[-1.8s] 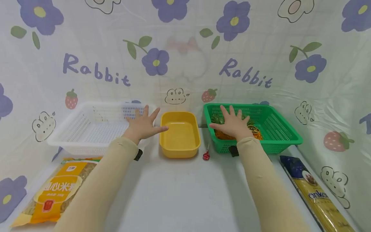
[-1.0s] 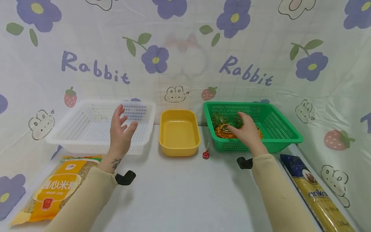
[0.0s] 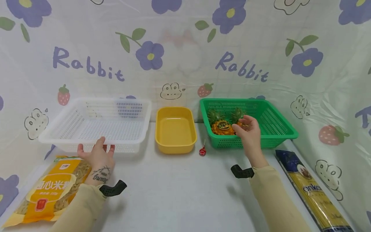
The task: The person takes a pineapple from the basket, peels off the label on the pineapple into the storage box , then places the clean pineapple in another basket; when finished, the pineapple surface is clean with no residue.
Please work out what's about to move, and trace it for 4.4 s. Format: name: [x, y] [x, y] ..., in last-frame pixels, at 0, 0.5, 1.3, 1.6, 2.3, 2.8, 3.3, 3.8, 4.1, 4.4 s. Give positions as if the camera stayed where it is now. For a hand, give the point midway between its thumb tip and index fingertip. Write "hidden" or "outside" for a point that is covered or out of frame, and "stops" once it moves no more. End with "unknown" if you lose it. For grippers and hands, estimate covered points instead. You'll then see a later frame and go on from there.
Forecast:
small pineapple: [220, 126] [220, 126] [220, 126] [217, 126] [215, 124] [214, 125] [216, 122] [218, 115] [211, 107] [196, 113]
right hand: [236, 120] [223, 110] [215, 119] [216, 122] [216, 122] [216, 122] [216, 122] [215, 112] [208, 106] [198, 112]

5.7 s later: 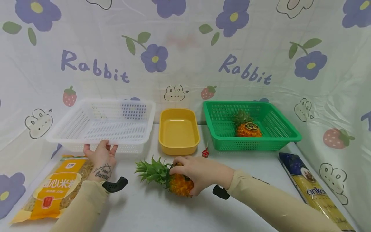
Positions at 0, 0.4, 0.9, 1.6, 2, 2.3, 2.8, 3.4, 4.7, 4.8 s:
small pineapple: [173, 180] [174, 180] [175, 179] [176, 177] [176, 176] [176, 175] [175, 165] [175, 162] stops
round black and gold label: hidden hidden hidden [187, 169] [187, 169] [186, 168] [186, 158] [185, 155] stops
left hand: [110, 136] [112, 137] [159, 156] [166, 171] [165, 172] [164, 170] [164, 161] stops
right hand: [183, 178] [184, 177] [184, 176] [188, 163] [194, 168] [193, 168] [193, 158] [196, 151] [185, 148] [186, 146]

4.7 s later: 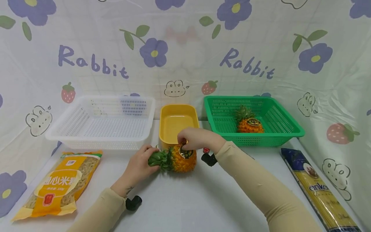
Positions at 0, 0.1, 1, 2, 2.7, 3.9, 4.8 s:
round black and gold label: [186, 151] [186, 151] [191, 131] [188, 141] stops
left hand: [165, 155] [165, 155] [165, 155] [165, 155] [165, 155] [166, 156] [198, 158]
right hand: [186, 145] [187, 143] [193, 126] [192, 123] [231, 123] [248, 134] [248, 134]

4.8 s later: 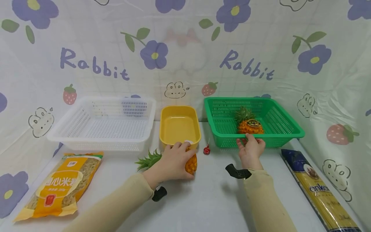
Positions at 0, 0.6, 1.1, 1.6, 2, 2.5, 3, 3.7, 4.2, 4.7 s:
small pineapple: [177, 162] [175, 168] [163, 174] [162, 173] [162, 174] [161, 176] [159, 178] [157, 178] [148, 135] [133, 113]
left hand: [198, 159] [191, 169] [167, 177] [177, 164] [174, 155] [176, 163] [176, 170] [174, 170] [164, 133] [151, 112]

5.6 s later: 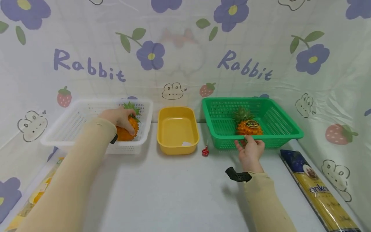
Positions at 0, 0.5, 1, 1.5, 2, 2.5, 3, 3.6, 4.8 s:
left hand: [144, 124] [146, 129] [150, 122] [148, 113] [130, 147] [118, 139] stops
right hand: [247, 135] [248, 136] [248, 135] [247, 135] [248, 136] [248, 135] [247, 133] [249, 119] [238, 120]

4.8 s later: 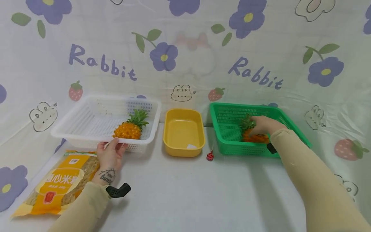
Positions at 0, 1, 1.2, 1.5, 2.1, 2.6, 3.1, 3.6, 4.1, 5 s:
small pineapple: [254, 132] [252, 133] [251, 133] [251, 134] [252, 132] [251, 133] [254, 131] [257, 109] [224, 117] [187, 175]
right hand: [245, 126] [244, 131] [243, 131] [244, 131] [244, 131] [244, 132] [245, 128] [247, 107] [222, 119] [194, 175]

